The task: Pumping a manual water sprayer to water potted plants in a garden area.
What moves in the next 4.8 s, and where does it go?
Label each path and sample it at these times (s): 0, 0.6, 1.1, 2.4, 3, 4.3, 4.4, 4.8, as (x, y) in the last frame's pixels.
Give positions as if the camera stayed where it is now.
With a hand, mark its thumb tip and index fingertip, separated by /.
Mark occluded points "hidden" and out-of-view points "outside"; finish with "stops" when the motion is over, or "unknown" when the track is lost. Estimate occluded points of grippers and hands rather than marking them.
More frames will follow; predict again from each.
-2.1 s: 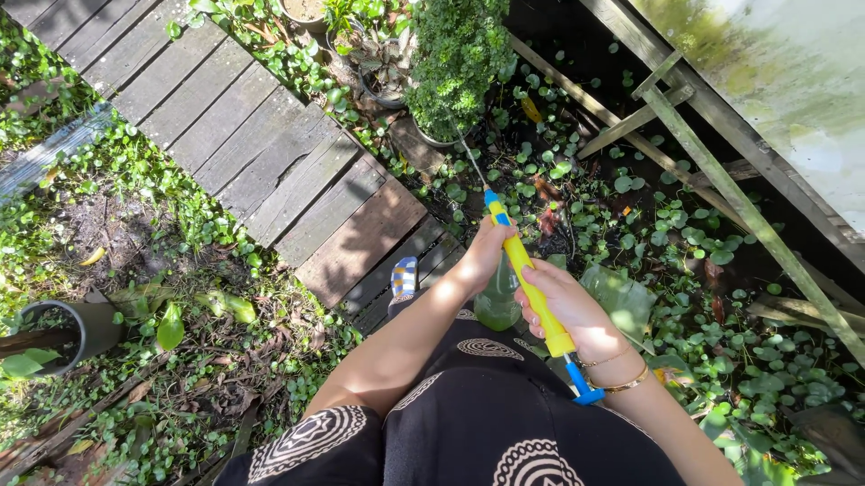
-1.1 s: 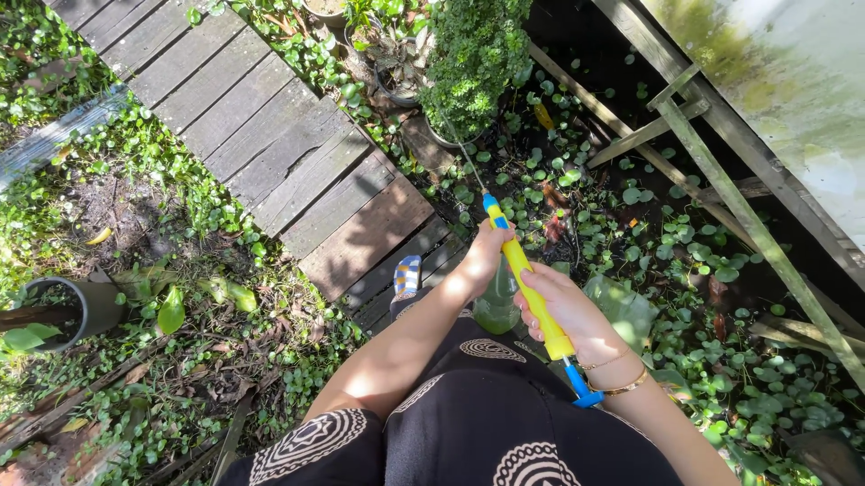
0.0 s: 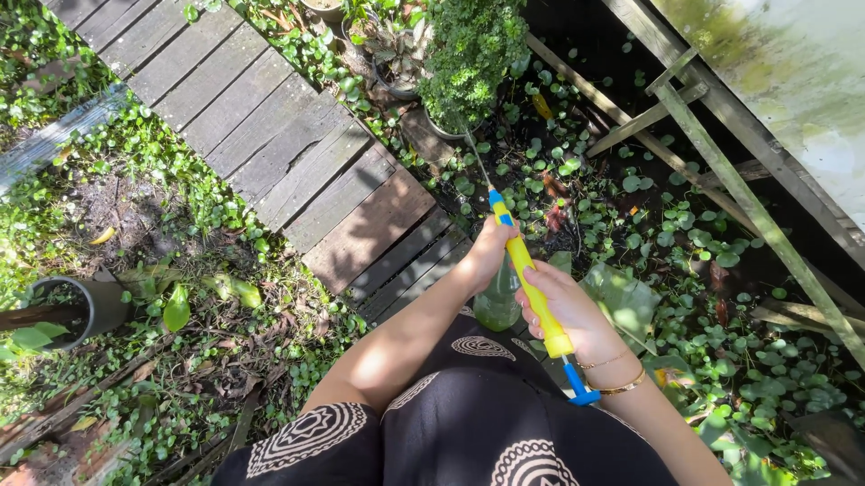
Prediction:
yellow and blue pump sprayer with green bottle: (528, 281) (514, 301) (539, 304) (565, 311) (539, 298) (546, 306) (548, 307) (558, 313)
left hand: (515, 230)/(515, 228) (506, 247)/(507, 247) (524, 253)/(524, 252) (546, 260)/(544, 256) (524, 248)/(523, 246) (527, 258)/(526, 255) (530, 259)/(529, 255) (542, 267)/(541, 262)
right hand: (521, 269)/(514, 266) (507, 285)/(500, 283) (531, 299)/(528, 289) (560, 310)/(550, 297) (530, 293)/(525, 285) (539, 304)/(530, 295) (541, 306)/(532, 297) (553, 311)/(546, 302)

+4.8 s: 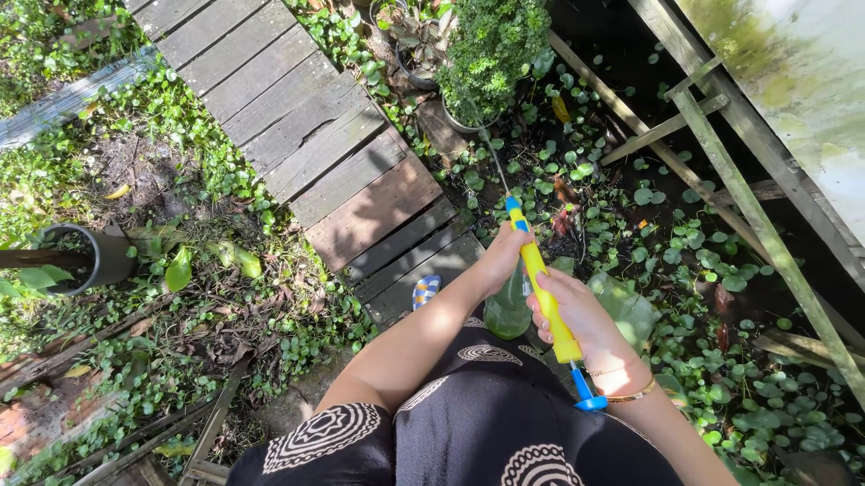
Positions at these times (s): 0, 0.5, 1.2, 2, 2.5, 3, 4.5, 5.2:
yellow and blue pump sprayer with green bottle: (541, 283) (537, 289) (545, 291) (536, 291) (569, 308) (595, 328) (584, 314) (573, 301)
left hand: (531, 239)/(532, 236) (528, 242)/(528, 240) (532, 242)/(531, 240) (526, 242)/(527, 240) (560, 259)/(559, 257) (585, 276)/(578, 274) (567, 266)/(564, 266) (561, 256)/(558, 257)
right hand: (533, 275)/(529, 270) (530, 280)/(524, 275) (539, 284)/(535, 278) (529, 284)/(523, 277) (566, 301)/(554, 295) (597, 324)/(587, 320) (595, 306)/(584, 306) (580, 290)/(567, 291)

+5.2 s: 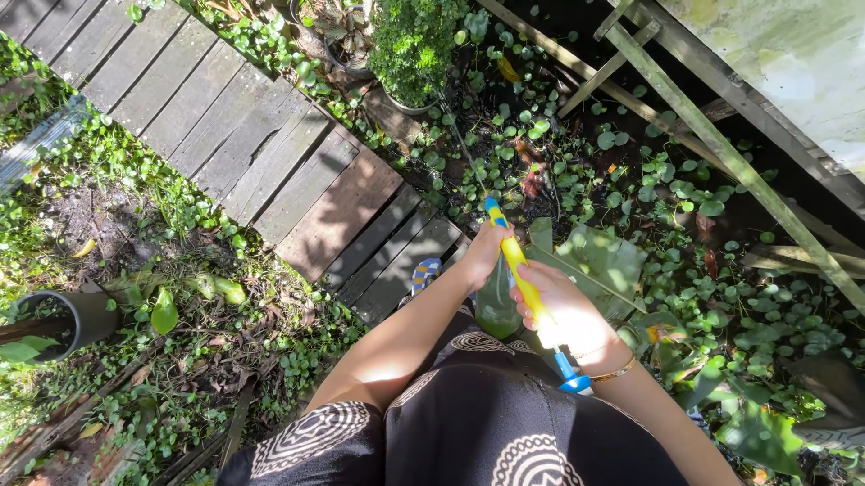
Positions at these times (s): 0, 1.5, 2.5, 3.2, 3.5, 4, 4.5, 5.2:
yellow and blue pump sprayer with green bottle: (522, 275) (537, 265) (523, 286) (522, 287) (522, 283) (514, 271) (532, 283) (622, 294)
left hand: (506, 231)/(506, 232) (527, 209)/(525, 204) (510, 239)/(511, 237) (506, 244)/(507, 243) (507, 238)/(508, 236) (503, 222)/(508, 210) (520, 230)/(527, 216) (611, 248)/(609, 224)
right hand: (517, 266)/(510, 268) (534, 264)/(524, 251) (516, 279)/(508, 281) (514, 281)/(509, 280) (518, 281)/(509, 277) (516, 284)/(503, 264) (556, 326)/(535, 281) (706, 371)/(674, 369)

